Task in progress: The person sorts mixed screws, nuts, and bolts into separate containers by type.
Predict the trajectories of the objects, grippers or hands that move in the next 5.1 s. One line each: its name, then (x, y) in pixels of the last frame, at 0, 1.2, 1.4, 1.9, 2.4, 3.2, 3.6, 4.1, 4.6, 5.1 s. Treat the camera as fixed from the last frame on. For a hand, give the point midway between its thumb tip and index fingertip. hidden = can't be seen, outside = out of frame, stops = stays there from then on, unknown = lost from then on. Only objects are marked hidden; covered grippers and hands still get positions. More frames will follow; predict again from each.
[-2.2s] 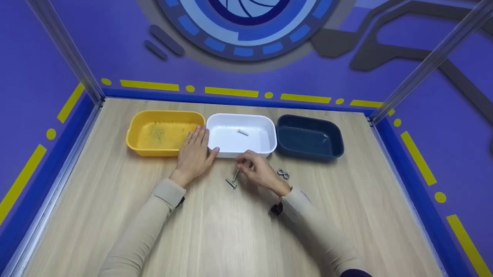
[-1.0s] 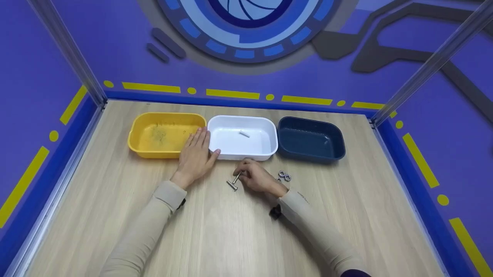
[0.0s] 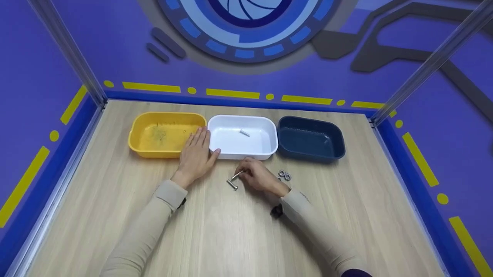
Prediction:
silver bolt: (238, 175) (239, 159) (241, 155) (242, 145) (242, 138) (241, 131) (233, 149) stops
right hand: (242, 177) (243, 162) (245, 158) (246, 148) (247, 141) (246, 134) (246, 133) (247, 135) (248, 137) (247, 145)

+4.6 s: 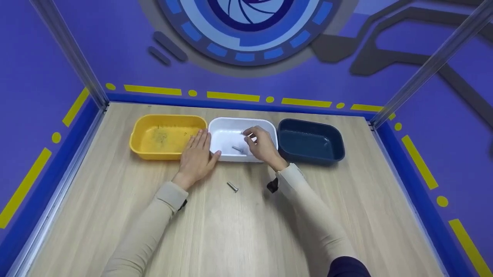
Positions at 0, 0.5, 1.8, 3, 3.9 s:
right hand: (248, 140) (247, 147) (242, 172) (235, 190) (237, 188)

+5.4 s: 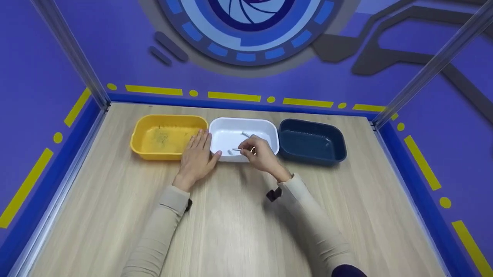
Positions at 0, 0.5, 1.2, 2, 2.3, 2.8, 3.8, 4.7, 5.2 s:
silver bolt: (239, 149) (240, 140) (243, 133) (246, 144) stops
right hand: (243, 153) (245, 144) (248, 137) (250, 134) (253, 135) (271, 143) (295, 169) (290, 183) (289, 183)

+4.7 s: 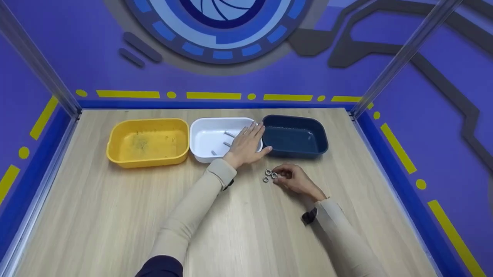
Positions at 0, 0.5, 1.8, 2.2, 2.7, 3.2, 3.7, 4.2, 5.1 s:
silver hex nut: (274, 175) (275, 176) (274, 176) (275, 175) (280, 168) (288, 156) (293, 145) (296, 134) (301, 126)
right hand: (276, 179) (276, 179) (275, 179) (276, 179) (281, 172) (288, 160) (293, 150) (297, 138) (302, 129)

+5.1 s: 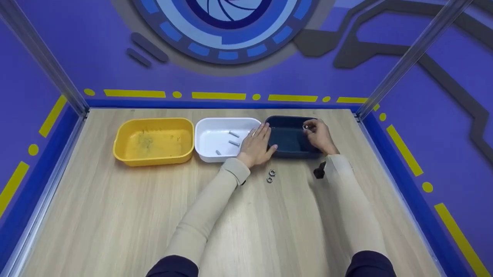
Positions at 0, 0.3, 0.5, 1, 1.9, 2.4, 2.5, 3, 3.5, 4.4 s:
silver hex nut: (306, 127) (300, 137) stops
right hand: (307, 130) (307, 130) (307, 130) (304, 133) (293, 153) (282, 168) (280, 170) (275, 175) (274, 175) (277, 172)

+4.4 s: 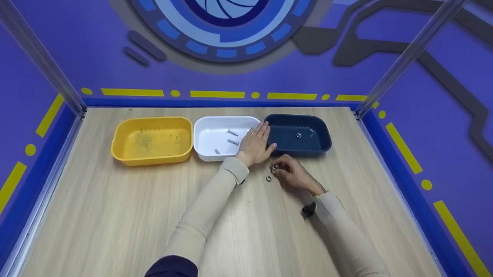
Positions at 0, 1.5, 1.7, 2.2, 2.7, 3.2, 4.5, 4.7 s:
silver hex nut: (275, 167) (287, 148) (288, 145) (290, 140) (291, 135) (292, 133) (287, 135) (287, 135)
right hand: (276, 171) (287, 152) (289, 148) (290, 143) (292, 138) (295, 136) (293, 136) (291, 139)

